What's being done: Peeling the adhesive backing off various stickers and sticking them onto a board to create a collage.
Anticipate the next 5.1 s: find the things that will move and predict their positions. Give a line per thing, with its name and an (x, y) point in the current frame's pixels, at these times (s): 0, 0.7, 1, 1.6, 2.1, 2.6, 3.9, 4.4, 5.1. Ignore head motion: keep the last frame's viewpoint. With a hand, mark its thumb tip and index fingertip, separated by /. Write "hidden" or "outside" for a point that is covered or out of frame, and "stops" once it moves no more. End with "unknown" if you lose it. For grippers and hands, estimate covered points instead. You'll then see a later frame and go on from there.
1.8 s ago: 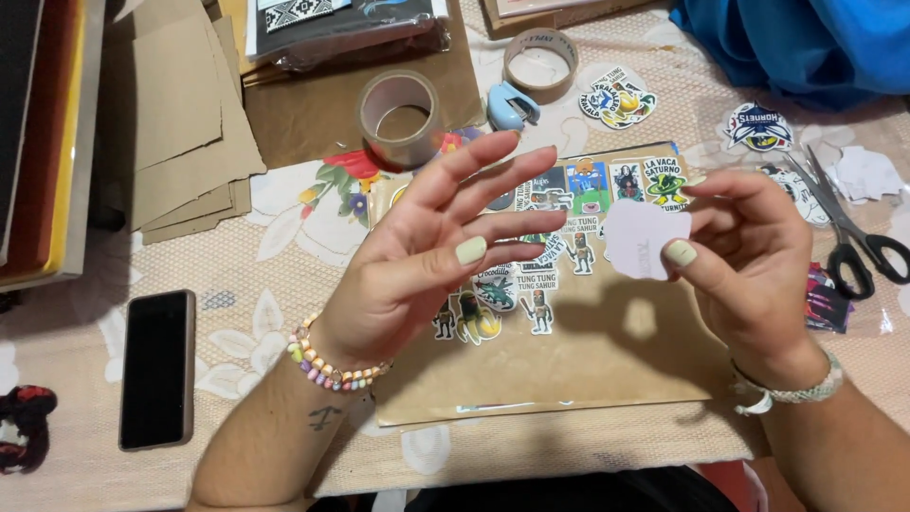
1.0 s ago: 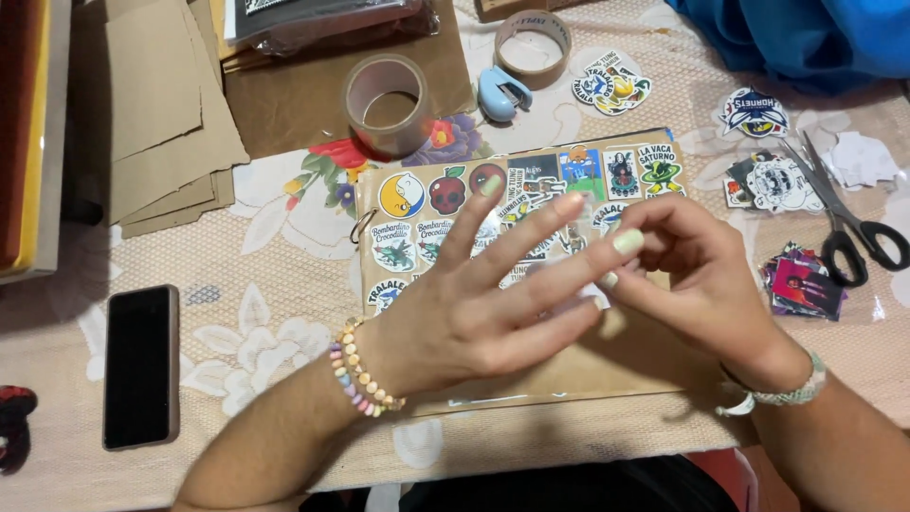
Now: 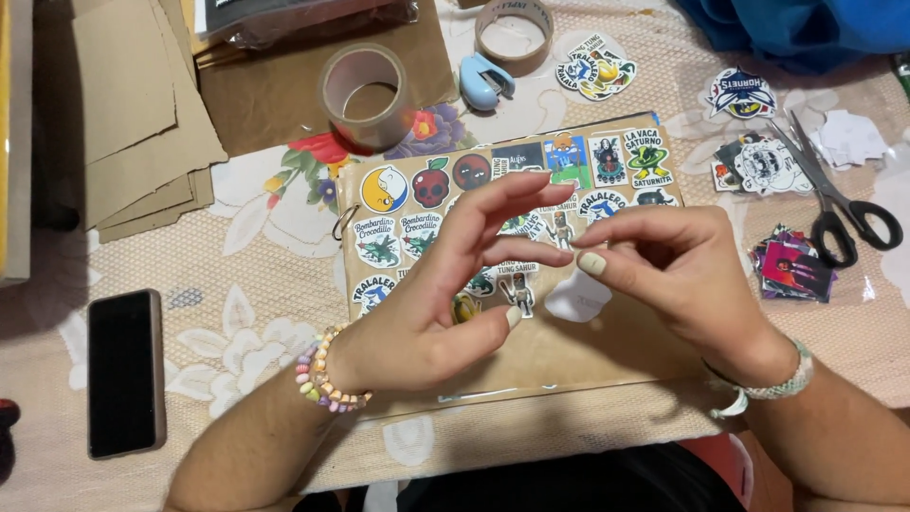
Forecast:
small piece of clear tape: (572, 252) (538, 248) (519, 265) (520, 259) (526, 225) (518, 244) (506, 273) (521, 275) (520, 217)
left hand: (504, 309)/(539, 185) (496, 273)/(502, 296) (493, 264)/(498, 296) (500, 265)/(462, 187) (448, 274)/(479, 262) (493, 268)/(487, 291) (498, 266)/(497, 231) (514, 275)/(525, 259) (494, 252)/(501, 232)
right hand: (588, 258)/(579, 238) (564, 247)/(549, 247) (541, 260)/(528, 265) (538, 276)/(538, 263) (586, 227)/(543, 226) (582, 236)/(533, 247) (525, 272)/(526, 270) (559, 283)/(533, 274) (572, 220)/(548, 211)

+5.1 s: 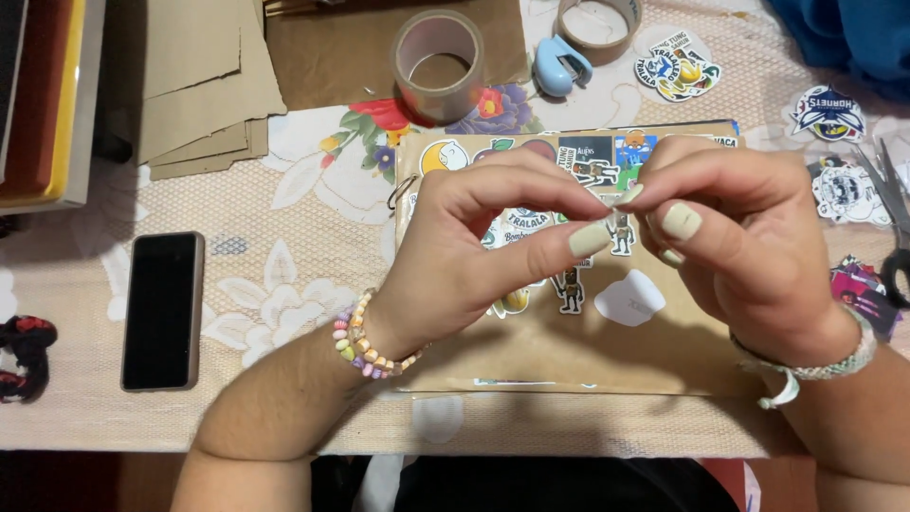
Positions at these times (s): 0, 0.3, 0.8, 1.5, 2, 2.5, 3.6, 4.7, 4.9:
small piece of clear tape: (613, 203) (613, 210) (602, 220) (610, 231) (611, 218) (604, 238) (608, 232) (608, 240) (604, 238)
left hand: (589, 235)/(597, 215) (580, 206)/(590, 170) (585, 226)/(586, 219) (598, 236)/(589, 230) (590, 232)/(593, 225) (590, 244)/(593, 241) (595, 239)/(600, 230) (593, 248)/(601, 240) (585, 244)/(597, 237)
right hand: (665, 215)/(634, 202) (633, 221)/(638, 210) (616, 218)/(624, 210) (627, 225)/(612, 233) (625, 243)/(627, 218) (642, 250)/(629, 247) (623, 232)/(635, 233) (669, 277)/(631, 239) (707, 399)/(655, 241)

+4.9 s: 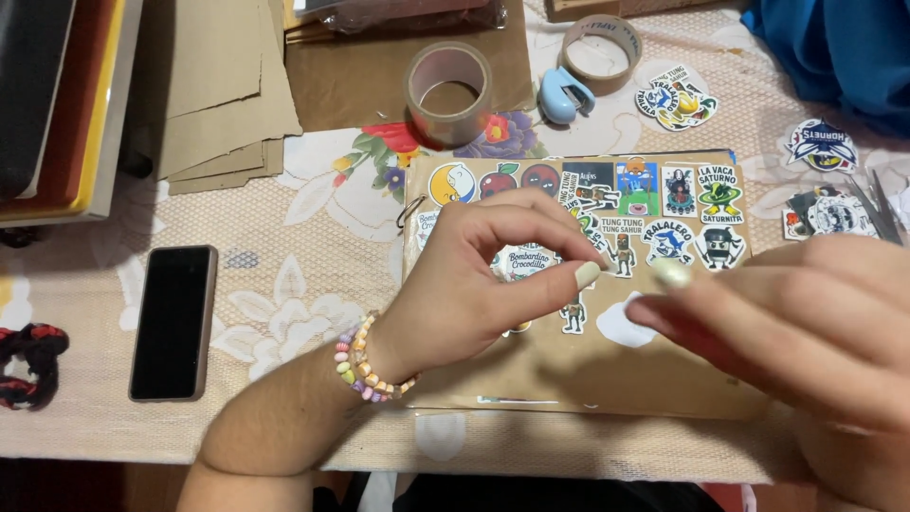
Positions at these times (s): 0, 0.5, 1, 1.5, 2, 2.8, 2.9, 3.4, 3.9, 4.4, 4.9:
Bombardiro Crocodilo sticker with white back: (626, 323) (626, 323) (626, 323) (633, 318) (653, 310) (604, 285) (618, 280) outside (621, 307) stops
left hand: (588, 272)/(599, 266) (593, 282)/(608, 263) (585, 267)/(610, 242) (566, 248)/(587, 170) (597, 295)/(616, 259) (595, 292)/(601, 290) (600, 284)/(607, 275) (599, 314)/(607, 291) (537, 377)/(576, 317) (536, 382)/(576, 317) (538, 378)/(590, 310)
right hand: (705, 427)/(654, 272) (637, 285)/(630, 279) (667, 272)/(628, 252) (670, 355)/(663, 333) (667, 344)/(664, 303) (630, 302)/(630, 272) (639, 301)/(642, 260) outside (638, 287)/(636, 271) (632, 292)/(641, 285) (631, 292)/(641, 291)

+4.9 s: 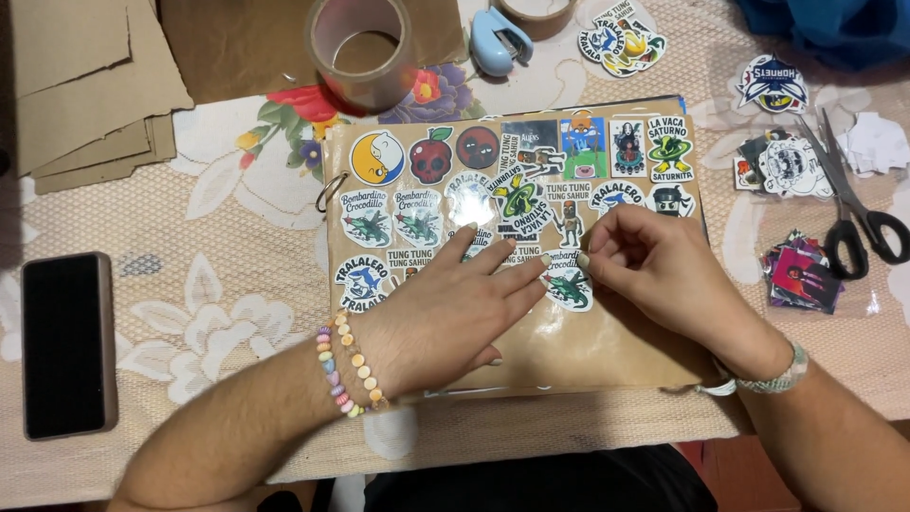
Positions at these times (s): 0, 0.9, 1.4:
left hand: (493, 361)/(542, 285) (516, 375)/(543, 283) (560, 404)/(590, 292)
right hand: (583, 261)/(592, 260) (581, 307)/(589, 303) (673, 245)/(645, 214)

